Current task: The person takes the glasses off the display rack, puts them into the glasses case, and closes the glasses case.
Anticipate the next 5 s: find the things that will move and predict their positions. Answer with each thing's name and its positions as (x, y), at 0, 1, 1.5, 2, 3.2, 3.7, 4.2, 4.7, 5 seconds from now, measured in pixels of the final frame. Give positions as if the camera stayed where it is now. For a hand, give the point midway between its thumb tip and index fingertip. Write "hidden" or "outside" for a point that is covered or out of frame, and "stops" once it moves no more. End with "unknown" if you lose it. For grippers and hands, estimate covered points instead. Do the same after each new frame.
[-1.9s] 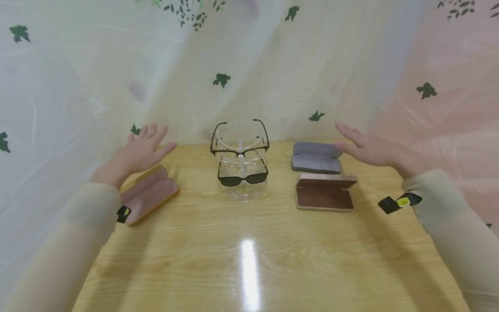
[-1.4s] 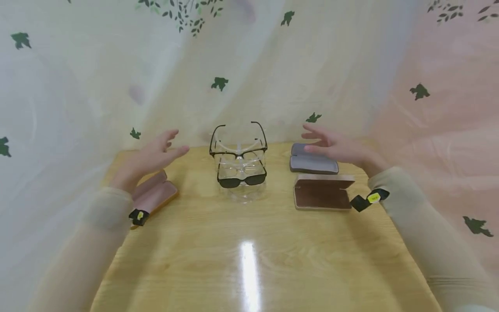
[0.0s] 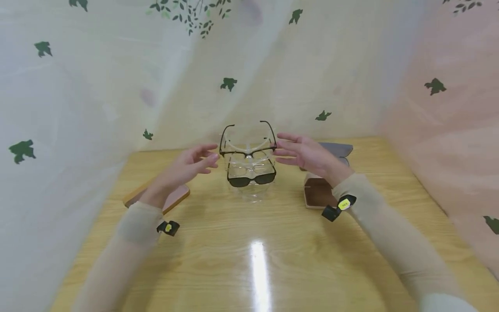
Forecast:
black half-rim eyeglasses: (248, 153) (248, 154) (248, 153) (253, 151) (281, 175) (279, 178) (276, 181) (278, 186) (280, 190)
left hand: (219, 152) (221, 154) (222, 153) (225, 154) (251, 182) (249, 184) (245, 185) (246, 191) (248, 193)
right hand: (279, 139) (275, 146) (274, 145) (280, 142) (311, 160) (306, 169) (300, 177) (303, 182) (306, 186)

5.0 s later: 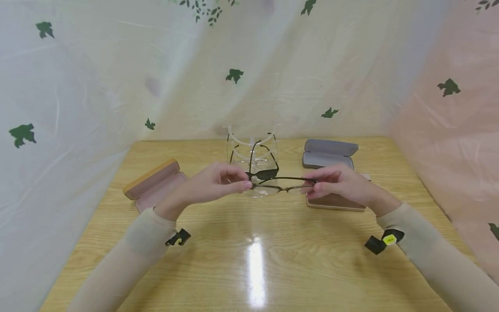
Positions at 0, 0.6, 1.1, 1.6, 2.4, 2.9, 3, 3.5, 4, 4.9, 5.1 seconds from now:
black half-rim eyeglasses: (283, 186) (289, 189) (293, 190) (296, 190) (297, 195) (302, 193) (304, 193) (317, 188) (333, 195) (338, 196) (338, 197)
left hand: (250, 189) (256, 175) (258, 176) (269, 182) (277, 198) (282, 194) (285, 193) (298, 185) (313, 191) stops
right hand: (309, 184) (315, 185) (319, 186) (318, 184) (321, 184) (325, 185) (327, 186) (343, 185) (357, 191) (362, 192) (362, 193)

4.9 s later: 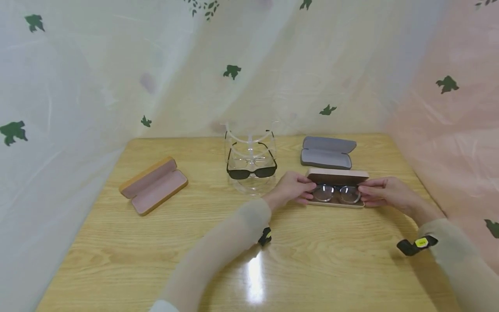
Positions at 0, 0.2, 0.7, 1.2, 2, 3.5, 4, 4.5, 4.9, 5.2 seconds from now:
pale pink glasses case with brown lining: (337, 188) (337, 188) (337, 188) (337, 188) (335, 189) (335, 192) (334, 193) (329, 194) stops
left hand: (316, 186) (315, 186) (313, 186) (308, 184) (309, 178) (308, 176) (309, 180) (309, 182) (307, 189) (307, 190)
right hand: (360, 190) (360, 190) (360, 190) (362, 187) (365, 179) (361, 177) (361, 182) (360, 186) (357, 189) (357, 190)

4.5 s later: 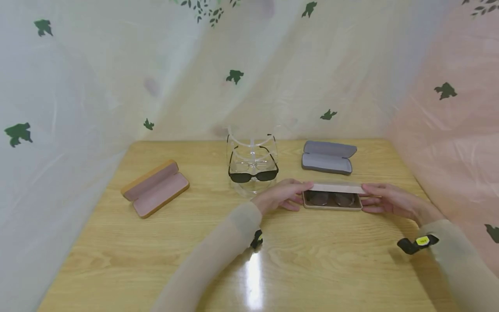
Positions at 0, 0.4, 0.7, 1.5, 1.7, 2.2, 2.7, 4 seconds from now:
left hand: (310, 186) (308, 193) (308, 194) (305, 192) (298, 190) (242, 154) (222, 151) (227, 161)
right hand: (361, 190) (357, 193) (357, 194) (358, 187) (360, 181) (339, 163) (303, 155) (278, 155)

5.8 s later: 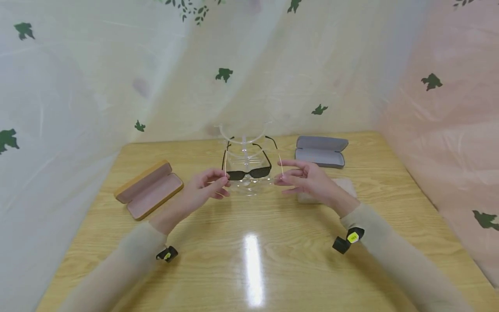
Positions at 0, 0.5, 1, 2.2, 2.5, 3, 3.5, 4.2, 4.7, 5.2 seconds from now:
thin wire-frame eyeglasses: (254, 180) (257, 199) (258, 205) (260, 198) (260, 199) (257, 196) (257, 194) (260, 193) (262, 194) (264, 194)
left hand: (229, 180) (234, 199) (236, 204) (240, 195) (240, 195) (239, 192) (239, 190) (240, 190) stops
right hand: (280, 170) (286, 188) (285, 194) (285, 185) (285, 185) (284, 188) stops

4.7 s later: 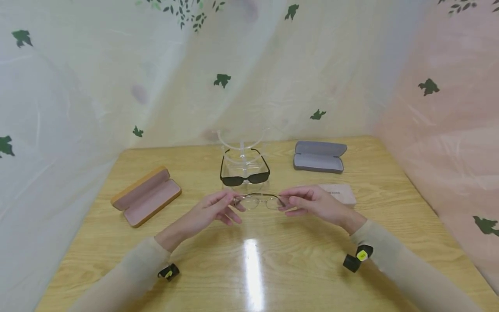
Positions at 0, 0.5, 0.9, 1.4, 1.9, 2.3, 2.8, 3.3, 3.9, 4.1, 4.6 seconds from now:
thin wire-frame eyeglasses: (260, 200) (263, 200) (272, 191) (299, 175) (314, 163) (319, 161) stops
left hand: (239, 197) (241, 196) (251, 189) (278, 172) (296, 161) (299, 156) (300, 156) (303, 157) stops
right hand: (285, 198) (286, 196) (295, 189) (320, 173) (336, 162) (339, 160) (337, 158) (338, 156) stops

